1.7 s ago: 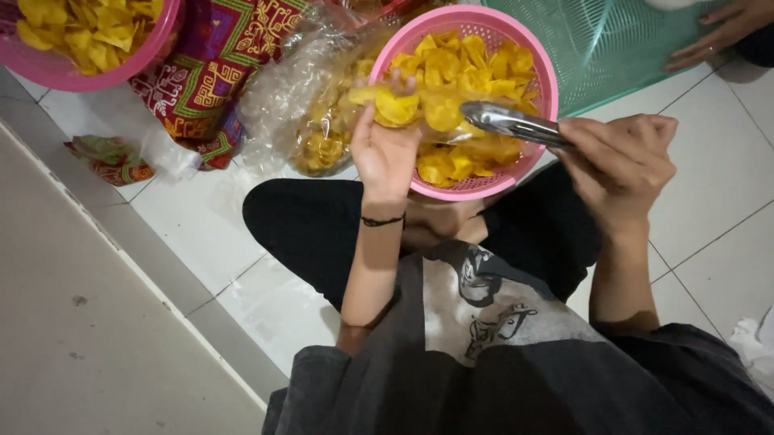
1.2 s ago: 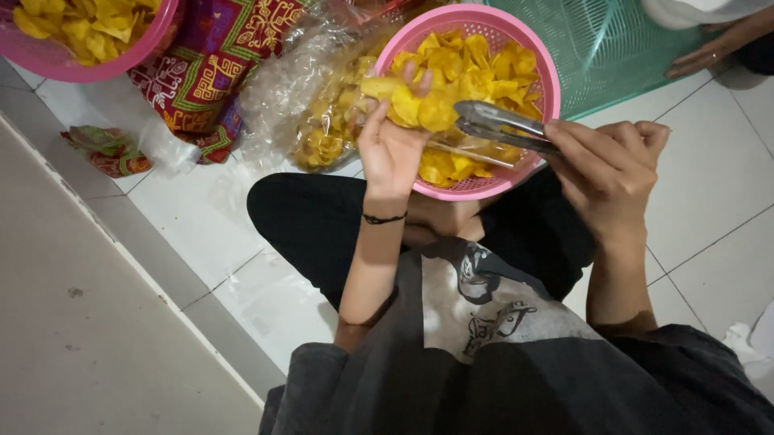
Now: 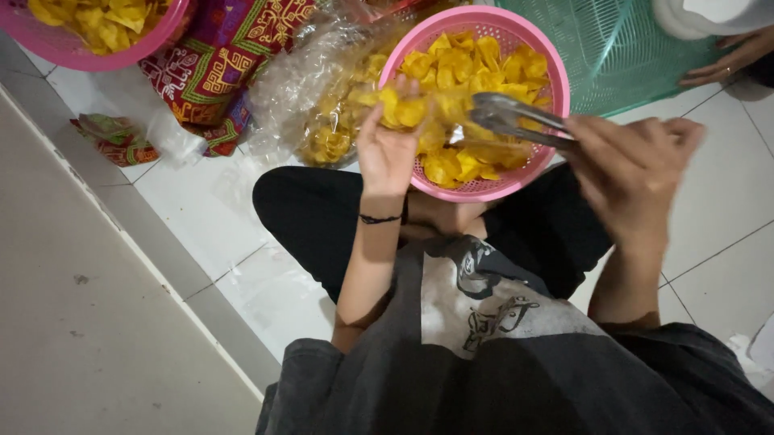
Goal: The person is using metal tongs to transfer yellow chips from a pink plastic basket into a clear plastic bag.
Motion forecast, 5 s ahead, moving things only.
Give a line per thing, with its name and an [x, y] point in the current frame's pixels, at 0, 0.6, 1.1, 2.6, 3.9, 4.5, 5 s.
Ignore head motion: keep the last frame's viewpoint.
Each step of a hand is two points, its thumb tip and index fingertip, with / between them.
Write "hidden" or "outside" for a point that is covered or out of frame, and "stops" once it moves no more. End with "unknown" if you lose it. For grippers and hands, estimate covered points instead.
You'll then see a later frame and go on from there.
metal tongs: [538, 126] [527, 137] [491, 124] [614, 128] [555, 128] [548, 130] [544, 130]
narrow clear plastic bag: [438, 116] [432, 109] [435, 109] [440, 109] [456, 114] [450, 111] [449, 108]
yellow chip: hidden hidden hidden [525, 109] [465, 107] [464, 117] [462, 110]
left hand: [381, 107]/[392, 80] [353, 106]/[365, 83] [358, 106]/[372, 78] [357, 112]/[364, 83] [392, 112]/[399, 78] [384, 109]/[391, 71] [394, 109]/[400, 72]
right hand: [563, 143]/[570, 120] [543, 152]/[539, 120] [509, 121]/[488, 109] [659, 135]/[656, 139] [584, 133]/[594, 128] [669, 116]/[674, 115] [594, 126]/[588, 120]

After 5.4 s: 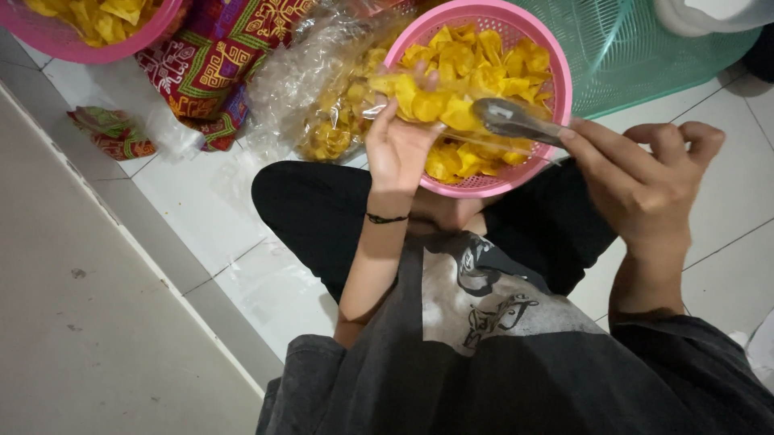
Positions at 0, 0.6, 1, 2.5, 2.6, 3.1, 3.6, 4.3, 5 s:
metal tongs: [541, 129] [549, 134] [553, 139] [532, 124] [530, 123] [532, 132] [541, 124] [536, 147] [533, 152]
narrow clear plastic bag: [452, 109] [455, 110] [455, 113] [455, 107] [455, 107] [456, 105] [453, 101] [441, 93] [437, 94]
yellow chip: [460, 114] [467, 114] [467, 119] [448, 100] [448, 99] [446, 99] [436, 95] hidden hidden
left hand: [398, 104]/[411, 66] [396, 102]/[416, 69] [398, 105]/[410, 72] [404, 98]/[414, 71] [406, 99]/[411, 76] [398, 100]/[409, 70] [398, 97]/[411, 72] [364, 98]/[374, 71] [360, 99]/[368, 78]
right hand: [576, 128]/[565, 125] [583, 128]/[570, 126] [573, 137]/[573, 130] [559, 133]/[550, 126] [558, 131]/[549, 124] [561, 134]/[553, 131] [575, 127]/[571, 118] [544, 162]/[545, 131] [546, 167]/[542, 138]

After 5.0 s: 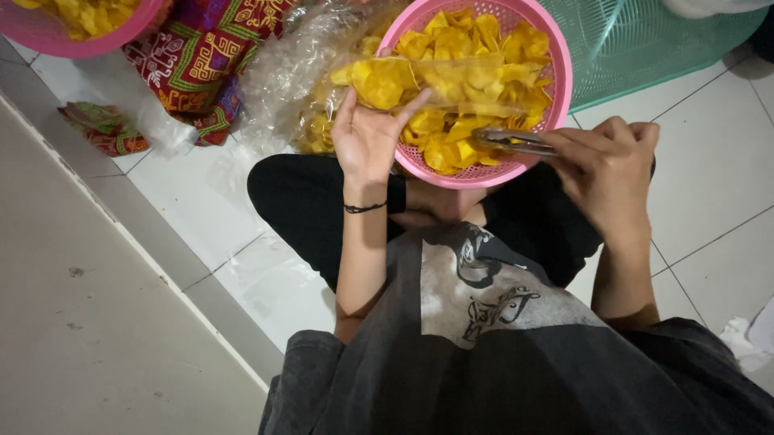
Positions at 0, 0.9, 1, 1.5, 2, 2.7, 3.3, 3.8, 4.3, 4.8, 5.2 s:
metal tongs: [532, 143] [600, 131] [599, 127] [571, 116] [583, 115] [679, 100] [627, 115] [624, 116] [588, 114] [542, 121] [537, 125]
narrow clear plastic bag: [433, 85] [439, 87] [440, 87] [440, 89] [438, 91] [439, 93] [444, 94] [441, 97] [444, 95] [444, 102] [441, 101]
yellow chip: hidden hidden hidden hidden hidden [584, 60] [540, 89] [541, 85] [510, 92] [468, 95] [463, 110]
left hand: [354, 92]/[362, 69] [355, 92]/[373, 67] [356, 93]/[373, 68] [357, 95]/[378, 69] [355, 96]/[371, 73] [350, 101]/[366, 77] [358, 106]/[371, 76] [359, 108]/[374, 72] [367, 102]/[381, 68] [377, 104]/[396, 69] [374, 101]/[395, 67]
right hand: [545, 158]/[541, 129] [614, 150]/[613, 114] [616, 139]/[612, 108] [585, 115]/[569, 92] [602, 114]/[593, 96] [683, 131]/[729, 97] [632, 154]/[672, 112] [634, 153]/[671, 114] [612, 132]/[636, 113] [563, 140]/[578, 118] [563, 142]/[574, 124]

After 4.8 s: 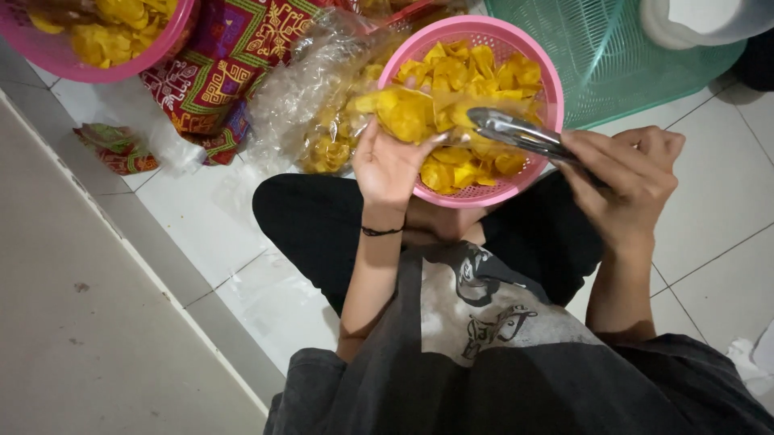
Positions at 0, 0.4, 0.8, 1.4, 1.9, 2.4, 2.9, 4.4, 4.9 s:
metal tongs: [535, 139] [530, 143] [518, 138] [611, 136] [598, 140] [572, 143] [649, 126] [538, 135] [533, 129]
yellow chip: [463, 115] [459, 129] [444, 124] [482, 119] [438, 123] [431, 122] [430, 121] [448, 133] [451, 134]
yellow chip: hidden hidden hidden hidden hidden hidden [565, 72] [455, 123] [462, 122]
left hand: [377, 123]/[395, 90] [374, 120]/[393, 89] [376, 121]/[398, 90] [354, 117]/[370, 86] [375, 121]/[393, 90] [369, 120]/[387, 87] [363, 119]/[382, 90] [379, 117]/[402, 87] [385, 119]/[406, 91]
right hand: [555, 157]/[568, 137] [555, 159]/[565, 142] [541, 152]/[546, 135] [622, 165]/[639, 124] [611, 167]/[624, 126] [588, 161]/[584, 132] [659, 156]/[696, 129] [568, 136]/[571, 132] [576, 122]/[561, 124]

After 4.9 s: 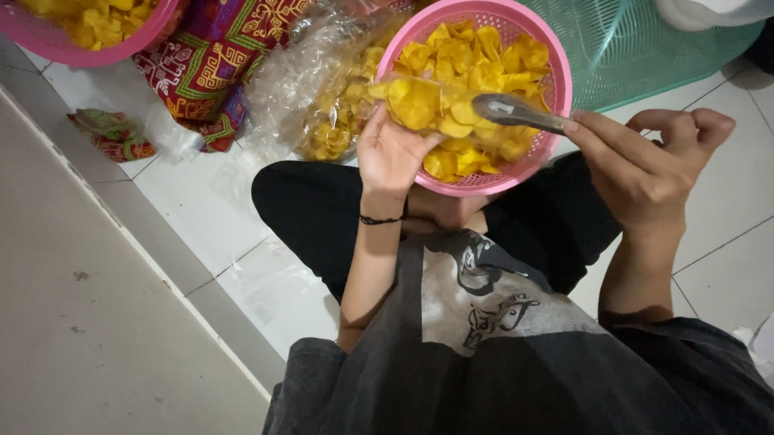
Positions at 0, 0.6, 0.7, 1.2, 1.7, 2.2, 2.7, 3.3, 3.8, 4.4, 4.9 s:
metal tongs: [538, 118] [535, 117] [563, 114] [591, 138] [560, 135] [612, 134] [600, 147] [554, 135] [538, 132] [575, 120] [579, 103]
narrow clear plastic bag: [452, 111] [448, 108] [446, 102] [436, 104] [435, 104] [436, 105] [436, 111] [441, 115] [445, 117] [436, 110] [430, 105]
yellow chip: [464, 111] [450, 103] hidden hidden hidden hidden hidden hidden hidden hidden hidden
yellow chip: hidden hidden hidden hidden hidden hidden [524, 128] [478, 126] [453, 116] hidden hidden
left hand: [386, 108]/[407, 79] [379, 109]/[399, 79] [372, 108]/[393, 80] [355, 111]/[378, 79] [352, 110]/[372, 81] [358, 113]/[382, 82] [356, 113]/[379, 82] [375, 116]/[396, 88] [381, 116]/[401, 86] [364, 114]/[386, 88] [351, 116]/[373, 87]
right hand: [582, 111]/[567, 114] [573, 121]/[567, 114] [601, 121]/[605, 112] [591, 158]/[606, 129] [555, 151]/[564, 129] [603, 156]/[631, 129] [655, 169]/[651, 145] [597, 137]/[589, 136] [581, 132]/[571, 132] [612, 140]/[628, 118] [601, 121]/[597, 93]

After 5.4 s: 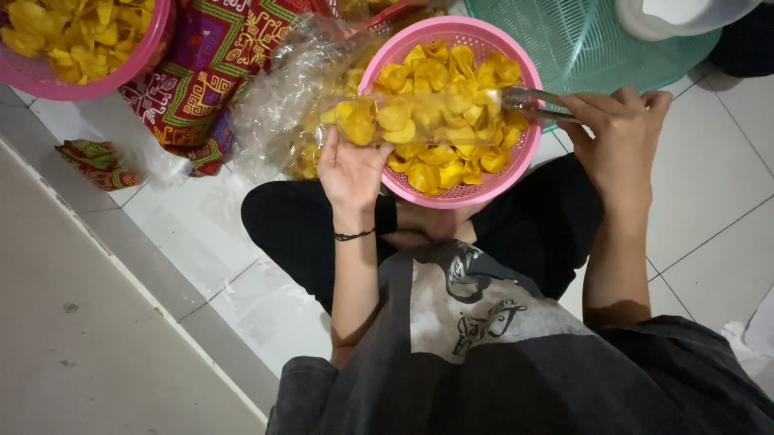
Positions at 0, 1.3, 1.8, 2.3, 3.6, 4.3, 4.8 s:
metal tongs: [547, 105] [527, 132] [498, 132] [516, 137] [536, 140] [556, 135] [519, 137]
narrow clear plastic bag: [411, 117] [421, 125] [431, 128] [430, 126] [443, 132] [433, 130] [423, 136]
left hand: [334, 132]/[354, 106] [353, 132]/[373, 106] [366, 134]/[386, 107] [364, 131]/[381, 104] [375, 135]/[396, 108] [360, 134]/[379, 105] [356, 127]/[372, 100]
right hand: [562, 121]/[559, 95] [553, 148]/[565, 132] [525, 145]/[532, 128] [548, 146]/[556, 135] [561, 150]/[565, 133] [587, 158]/[606, 132] [517, 163]/[535, 127]

